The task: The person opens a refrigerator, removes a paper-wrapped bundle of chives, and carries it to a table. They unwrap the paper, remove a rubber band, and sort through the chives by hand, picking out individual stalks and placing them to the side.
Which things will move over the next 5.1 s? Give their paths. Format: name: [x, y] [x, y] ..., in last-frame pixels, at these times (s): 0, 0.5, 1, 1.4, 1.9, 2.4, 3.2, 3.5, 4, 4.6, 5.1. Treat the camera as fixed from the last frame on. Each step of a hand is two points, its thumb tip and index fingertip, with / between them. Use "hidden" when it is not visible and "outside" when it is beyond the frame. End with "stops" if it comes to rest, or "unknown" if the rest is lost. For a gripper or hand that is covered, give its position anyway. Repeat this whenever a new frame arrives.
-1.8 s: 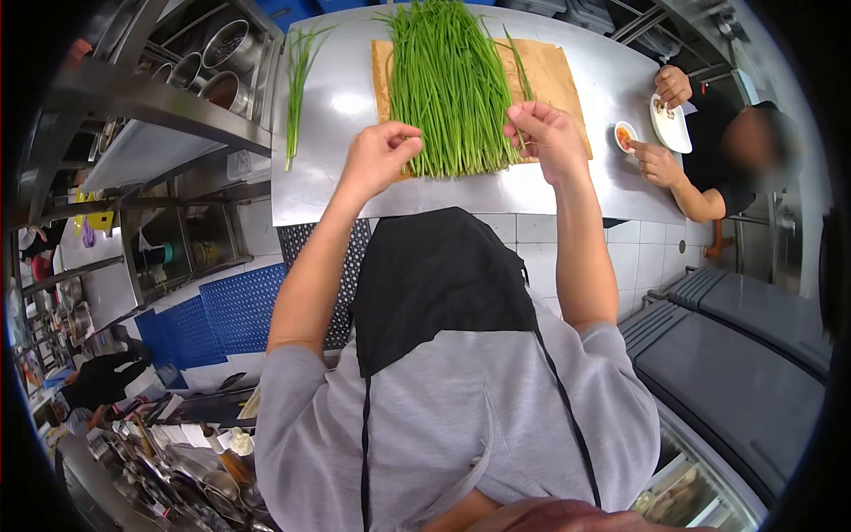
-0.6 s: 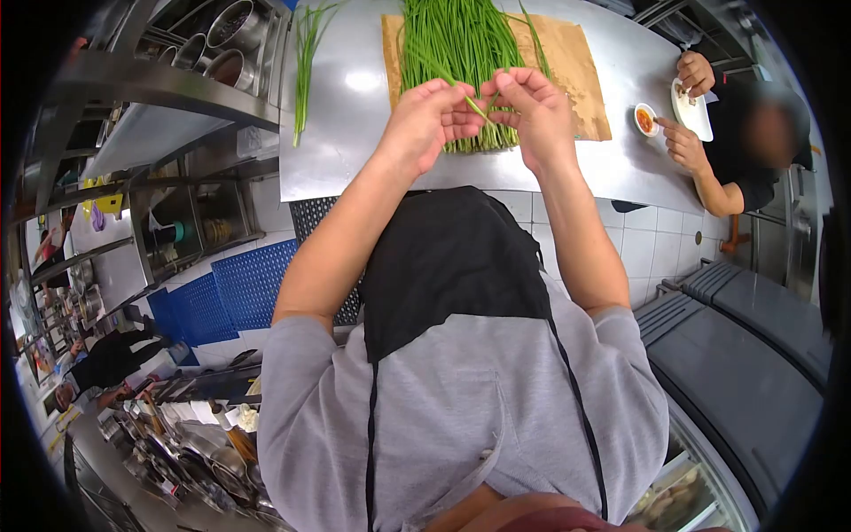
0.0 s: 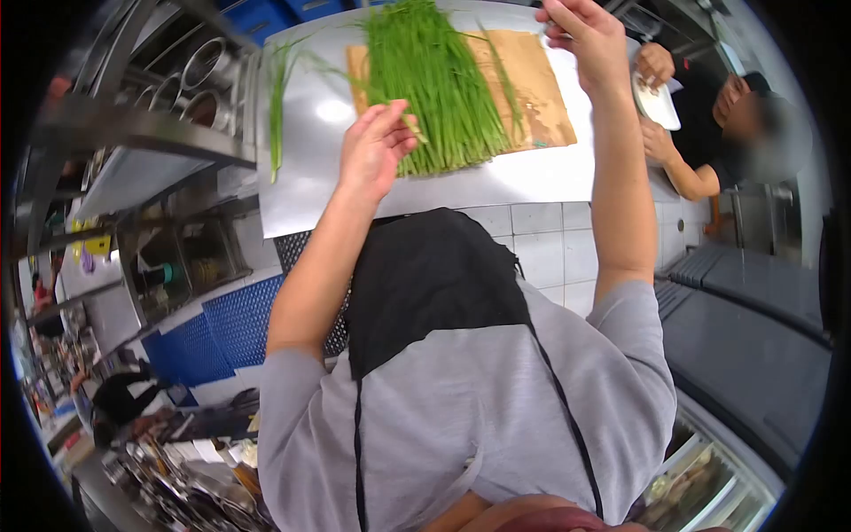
green chive stalk: [363, 88] [359, 84] [372, 85] [380, 91] [445, 116] [430, 97] [411, 107] [413, 109] [390, 129] [258, 87] [275, 104]
left hand: [397, 104]/[401, 108] [410, 113]/[419, 112] [381, 91]/[391, 91] [323, 67]/[331, 66] [281, 67]/[281, 70] [427, 116]/[434, 122] [392, 162]/[392, 166] [371, 190]/[373, 192] [315, 243]/[316, 242] [251, 73]/[250, 77] [274, 139]/[267, 139]
right hand: [554, 4]/[548, 4] [465, 116]/[470, 112] [445, 145]/[451, 148] [506, 165]/[511, 168] [540, 177]/[544, 181] [440, 143]/[444, 144] [419, 80]/[401, 92] [427, 59]/[408, 71] [473, 27]/[459, 38] [506, 55]/[498, 68] [523, 134]/[515, 147]

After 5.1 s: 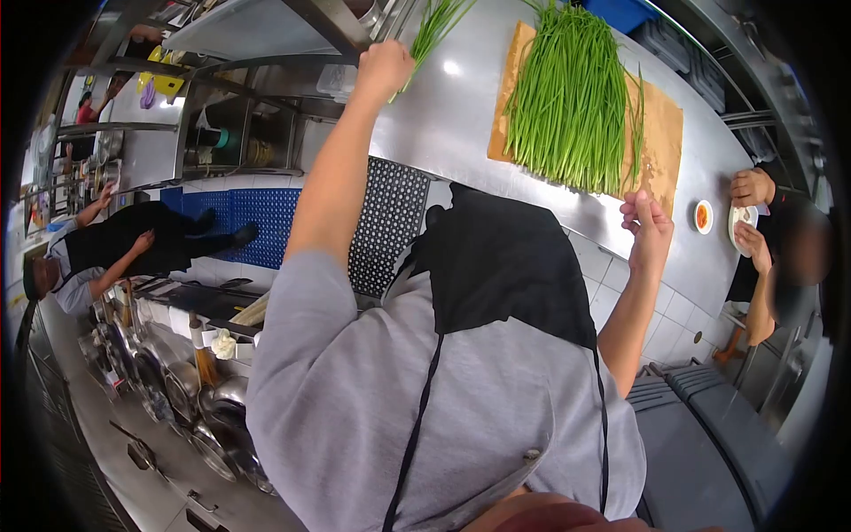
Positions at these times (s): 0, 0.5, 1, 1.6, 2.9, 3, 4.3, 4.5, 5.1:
green chive stalk: hidden hidden hidden hidden [587, 107] [586, 100] [594, 96] [598, 97] [532, 54]
left hand: [412, 63]/[405, 60] [385, 81]/[387, 74] [408, 76]/[401, 74] [475, 127]/[474, 113] [593, 141]/[587, 148] [598, 135]/[596, 141] [594, 140]/[593, 145] [594, 134]/[592, 138] [563, 107]/[563, 115]
right hand: [643, 191]/[628, 197] [625, 164]/[612, 169] [628, 171]/[625, 172] [601, 152]/[602, 155] [616, 158]/[624, 143] [611, 155]/[623, 141] [593, 156]/[596, 153] [605, 154]/[605, 153] [654, 169]/[660, 166]

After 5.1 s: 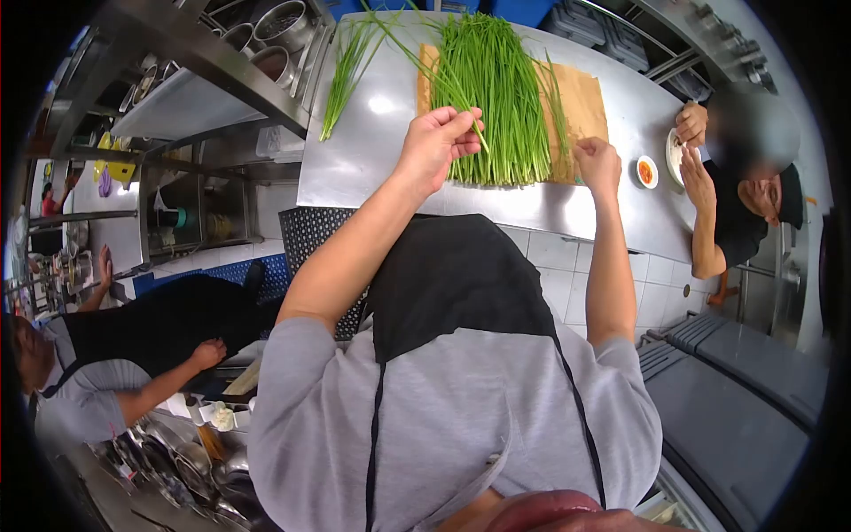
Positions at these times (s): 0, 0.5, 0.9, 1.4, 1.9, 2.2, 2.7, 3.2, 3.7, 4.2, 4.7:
green chive stalk: [428, 73] [499, 92] [498, 101] [433, 90] [460, 83] [475, 99] [547, 142] [577, 65] [473, 75] [505, 82] [460, 98]
left hand: [469, 113]/[471, 120] [500, 140]/[496, 148] [484, 138]/[482, 144] [450, 119]/[458, 115] [505, 126]/[511, 132] [491, 83]/[495, 88] [389, 23]/[382, 29] [446, 93]/[444, 97] [489, 107]/[494, 115] [481, 136]/[477, 148] [386, 191]/[383, 192]
right hand: [581, 143]/[587, 138] [508, 123]/[506, 118] [491, 113]/[491, 124] [581, 94]/[568, 97] [509, 139]/[502, 152] [537, 164]/[530, 177] [613, 224]/[609, 237] [584, 137]/[577, 143] [488, 133]/[492, 140] [476, 110]/[466, 119] [491, 58]/[476, 75]

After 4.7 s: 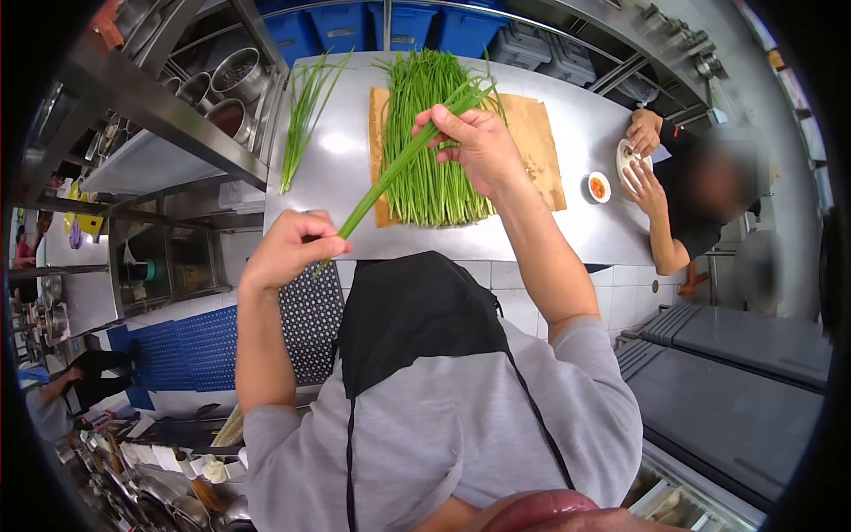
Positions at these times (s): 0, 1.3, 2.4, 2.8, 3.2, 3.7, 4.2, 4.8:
green chive stalk: [410, 152] [385, 134] [306, 86] [306, 108] [304, 108] hidden hidden hidden
left hand: [347, 249]/[344, 248] [410, 145]/[409, 160] [316, 71]/[303, 85] [294, 156]/[279, 157] [296, 162]/[280, 160] [394, 194]/[392, 183] [435, 189]/[435, 182] [451, 152]/[447, 161]
right hand: [437, 108]/[423, 126] [433, 177]/[426, 183] [443, 214]/[442, 229] [455, 228]/[464, 239] [463, 219]/[475, 229] [438, 186]/[455, 190] [466, 175]/[467, 179] [462, 208]/[467, 205]

